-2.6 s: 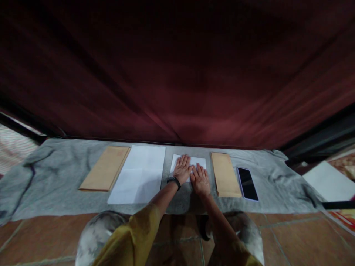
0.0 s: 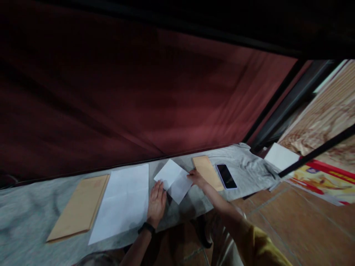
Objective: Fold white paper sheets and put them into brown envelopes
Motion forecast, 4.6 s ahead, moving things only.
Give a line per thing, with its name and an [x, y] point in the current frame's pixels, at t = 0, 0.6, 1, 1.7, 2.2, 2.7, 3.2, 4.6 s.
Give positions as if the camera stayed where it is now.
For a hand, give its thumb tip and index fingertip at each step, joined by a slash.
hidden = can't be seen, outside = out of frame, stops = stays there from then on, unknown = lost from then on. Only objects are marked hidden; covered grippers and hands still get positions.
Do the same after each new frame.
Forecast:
folded white paper sheet: [174, 180] [177, 189] [176, 188] [176, 189] [177, 190] [176, 190] [176, 190] [175, 184]
left hand: [164, 194]/[163, 183] [172, 214]/[174, 200] [171, 210]/[176, 197] [167, 212]/[174, 198] [166, 212]/[174, 199] [177, 195]/[178, 186] [169, 192]/[167, 182] [167, 198]/[168, 198]

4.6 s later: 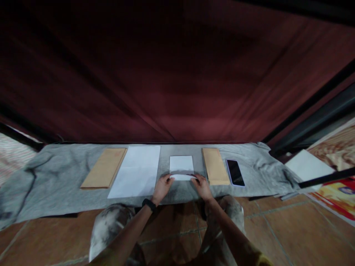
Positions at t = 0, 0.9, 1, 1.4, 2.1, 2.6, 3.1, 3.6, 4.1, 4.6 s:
left hand: [172, 178]/[174, 179] [178, 176]/[180, 170] [181, 180]/[183, 172] [184, 177]/[183, 169] [182, 176]/[182, 167] [182, 170]/[183, 163] [181, 169]/[182, 161] [182, 175]/[183, 166] [179, 176]/[179, 167] [177, 166]/[176, 158]
right hand: [192, 179]/[191, 177] [191, 169]/[192, 168] [191, 169]/[192, 168] [191, 166]/[192, 165] [185, 174]/[184, 167] [185, 170]/[185, 163] [184, 168]/[184, 161] [185, 169]/[184, 161] [179, 167]/[178, 160] [181, 168]/[179, 160]

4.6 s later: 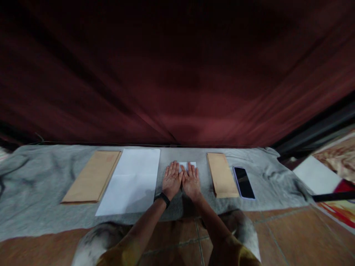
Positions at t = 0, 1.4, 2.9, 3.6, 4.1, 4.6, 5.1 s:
folded white paper sheet: [184, 172] [183, 171] [183, 169] [183, 184] stops
left hand: [180, 174]/[179, 165] [180, 175]/[176, 165] [179, 172]/[182, 174] [187, 195]/[187, 184] [185, 197]/[186, 183] [184, 192]/[185, 179] [187, 195]/[186, 182]
right hand: [183, 176]/[182, 166] [187, 172]/[189, 164] [199, 172]/[195, 172] [196, 188]/[194, 188] [187, 188]/[186, 179] [189, 190]/[190, 179] [189, 191]/[190, 180]

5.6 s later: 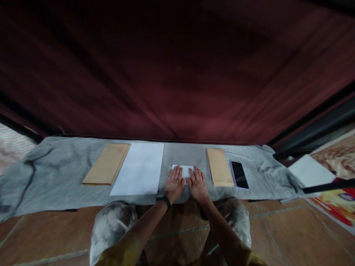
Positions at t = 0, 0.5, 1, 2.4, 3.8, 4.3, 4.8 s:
right hand: [189, 179]/[190, 169] [186, 176]/[185, 169] [187, 178]/[187, 169] [191, 190]/[191, 179] [187, 178]/[186, 169] [186, 178]/[186, 169] [190, 178]/[190, 169]

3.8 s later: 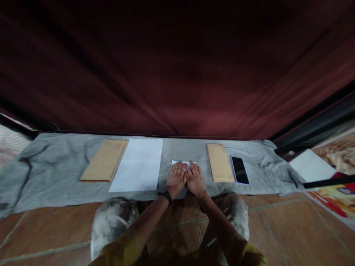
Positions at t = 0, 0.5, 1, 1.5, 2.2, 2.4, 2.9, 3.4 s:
left hand: [183, 176]/[184, 165] [179, 175]/[176, 164] [180, 176]/[177, 164] [181, 175]/[178, 163] [182, 177]/[184, 165] [180, 173]/[175, 160] [176, 171]/[174, 173] [177, 180]/[175, 180]
right hand: [186, 174]/[185, 165] [186, 174]/[186, 165] [189, 174]/[189, 165] [196, 170]/[197, 164] [196, 168]/[194, 171] [199, 170]/[198, 173] stops

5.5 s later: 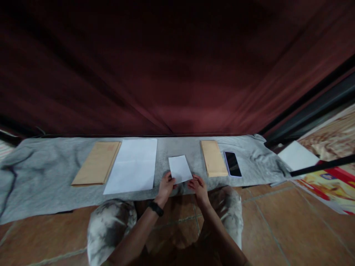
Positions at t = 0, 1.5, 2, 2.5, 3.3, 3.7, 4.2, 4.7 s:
left hand: [179, 178]/[176, 174] [171, 169]/[169, 169] [172, 166]/[172, 162] [177, 186]/[178, 178] [175, 197]/[176, 184] [177, 195]/[177, 183] [183, 182]/[182, 170] [181, 192]/[182, 180]

